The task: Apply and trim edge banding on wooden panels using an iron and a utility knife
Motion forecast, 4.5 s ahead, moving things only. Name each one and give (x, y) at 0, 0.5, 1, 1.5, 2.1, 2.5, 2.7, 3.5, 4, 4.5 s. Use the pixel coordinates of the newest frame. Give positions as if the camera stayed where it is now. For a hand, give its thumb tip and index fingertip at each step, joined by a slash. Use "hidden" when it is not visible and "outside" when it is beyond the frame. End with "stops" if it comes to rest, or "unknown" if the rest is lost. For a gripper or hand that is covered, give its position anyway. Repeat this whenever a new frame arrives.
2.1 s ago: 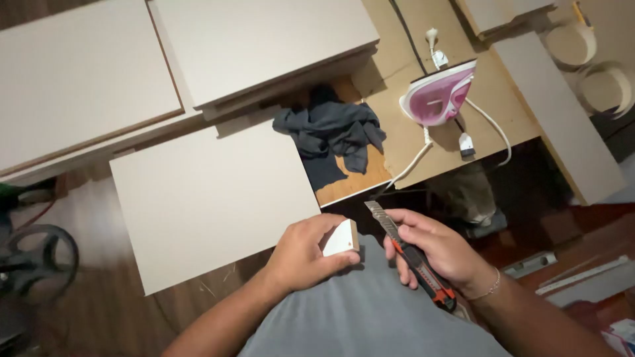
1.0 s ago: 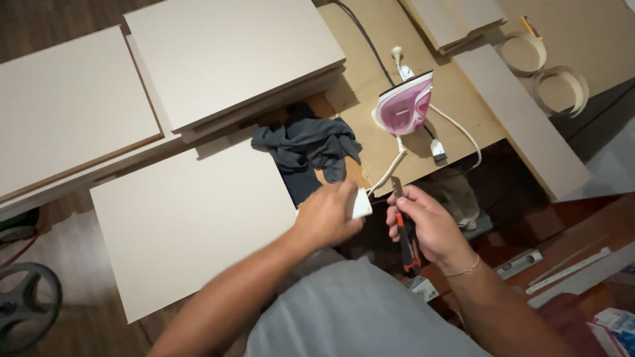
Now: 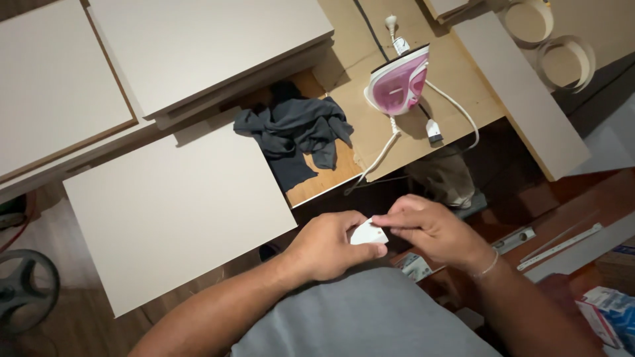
orange and black utility knife: hidden hidden hidden hidden (412, 212) (397, 215) (392, 211) (362, 195) (357, 200) (357, 203)
small white rectangular block: (367, 235) (363, 235) (333, 248) (331, 255) (334, 238) (312, 152) stops
left hand: (383, 255)/(370, 235) (380, 256)/(368, 236) (356, 241)/(366, 243) (357, 247)/(365, 250) (352, 232)/(360, 227) (331, 159)/(335, 138) (369, 166)/(372, 159) (374, 205)/(367, 202) (366, 209)/(358, 201) (367, 213)/(359, 208)
right hand: (391, 229)/(374, 221) (389, 236)/(374, 231) (382, 233)/(370, 224) (382, 235)/(370, 233) (412, 192)/(400, 185) (396, 184)/(386, 183) (389, 181)/(380, 181) (375, 165)/(363, 175) (371, 173)/(360, 180) (368, 178)/(358, 185)

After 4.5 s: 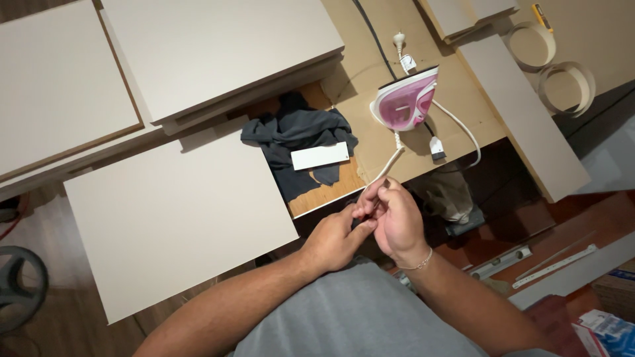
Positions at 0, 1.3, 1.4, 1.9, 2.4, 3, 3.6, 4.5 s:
orange and black utility knife: (365, 214) (365, 215) (369, 211) (339, 246) (308, 262) (297, 259) (298, 260) (316, 268)
left hand: (375, 224)/(366, 219) (372, 250)/(361, 242) (349, 271)/(341, 266) (289, 256)/(292, 256) (262, 212)/(249, 173) (257, 211)/(247, 172) (257, 212)/(247, 173) unknown
right hand: (378, 189)/(366, 196) (363, 209)/(355, 212) (368, 201)/(360, 205) (335, 231)/(330, 236) (305, 244)/(299, 249) (294, 244)/(287, 248) (294, 245)/(289, 253) (320, 246)/(304, 249)

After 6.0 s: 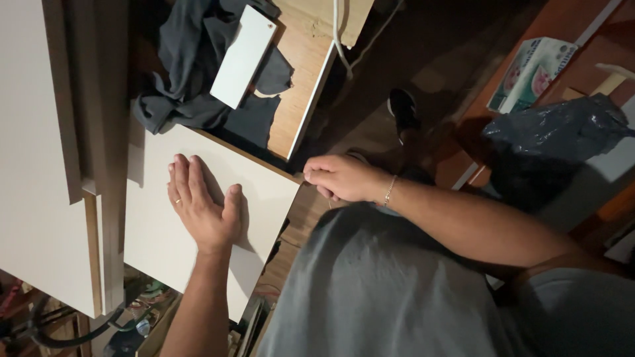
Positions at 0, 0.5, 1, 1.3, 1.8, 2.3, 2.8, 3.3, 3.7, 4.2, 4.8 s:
right hand: (310, 177)/(313, 188) (309, 175)/(310, 187) (310, 177)/(311, 187) (314, 177)/(315, 191) (311, 178)/(315, 195) (314, 181)/(314, 193) (314, 179)/(313, 192) (318, 172)/(303, 175) (319, 175)/(305, 181) (322, 170)/(308, 173) (326, 171)/(317, 178)

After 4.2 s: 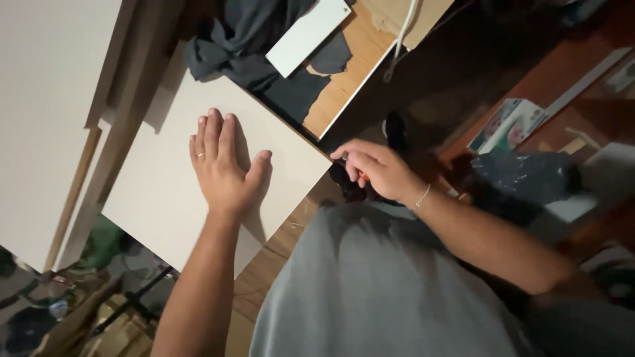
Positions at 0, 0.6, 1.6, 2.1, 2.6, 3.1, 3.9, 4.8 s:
orange and black utility knife: (363, 177) (366, 178) (380, 169) (384, 175) (377, 189) (381, 174) (384, 191) (384, 180)
left hand: (272, 153)/(231, 118) (273, 154)/(232, 118) (324, 183)/(328, 166) (328, 186)/(330, 167) (333, 178)/(320, 144) (194, 180)/(164, 168) (154, 232)/(120, 227) (176, 213)/(140, 201)
right hand: (352, 156)/(335, 157) (354, 158)/(342, 164) (367, 138)/(354, 143) (361, 139)/(354, 153) (365, 161)/(359, 173) (356, 160)/(354, 161) (351, 165)/(354, 179) (358, 146)/(357, 157)

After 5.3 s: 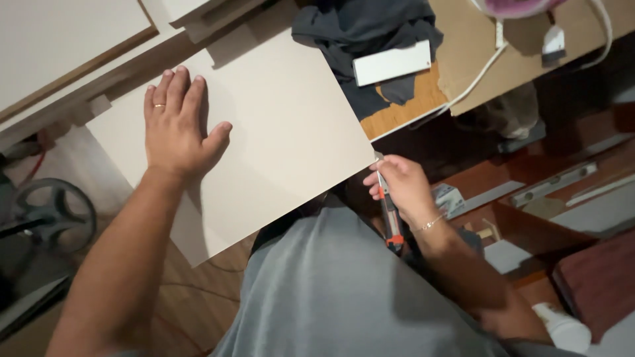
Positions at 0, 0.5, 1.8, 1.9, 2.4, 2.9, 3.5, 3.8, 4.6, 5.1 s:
orange and black utility knife: (388, 203) (379, 205) (393, 184) (392, 184) (391, 183) (388, 190) (384, 192) (383, 192) (390, 187) (406, 68)
left hand: (232, 127)/(200, 80) (224, 130)/(195, 81) (217, 129)/(191, 83) stops
right hand: (380, 165)/(373, 167) (374, 166)/(367, 167) (382, 165)/(372, 172) (381, 163)/(371, 173) (381, 164)/(372, 173) (376, 170)/(366, 175) (387, 163)/(376, 165) (387, 164)/(376, 168) (394, 158)/(384, 157) (360, 61)/(353, 59)

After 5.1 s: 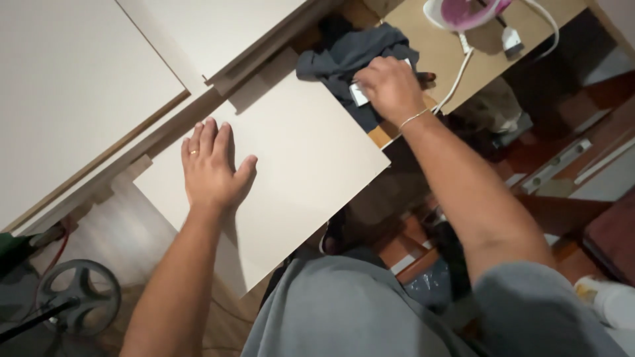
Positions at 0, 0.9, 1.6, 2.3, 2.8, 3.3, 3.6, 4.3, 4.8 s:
pink and white clothes iron: (466, 12) (523, 31) (419, 177) (420, 170) stops
left hand: (253, 159)/(227, 126) (255, 154)/(230, 124) (295, 112)/(271, 94) stops
right hand: (365, 83)/(359, 83) (519, 43)/(546, 12) (417, 200)/(427, 179) (420, 185)/(425, 170) (418, 188)/(425, 171) (418, 188)/(428, 173) stops

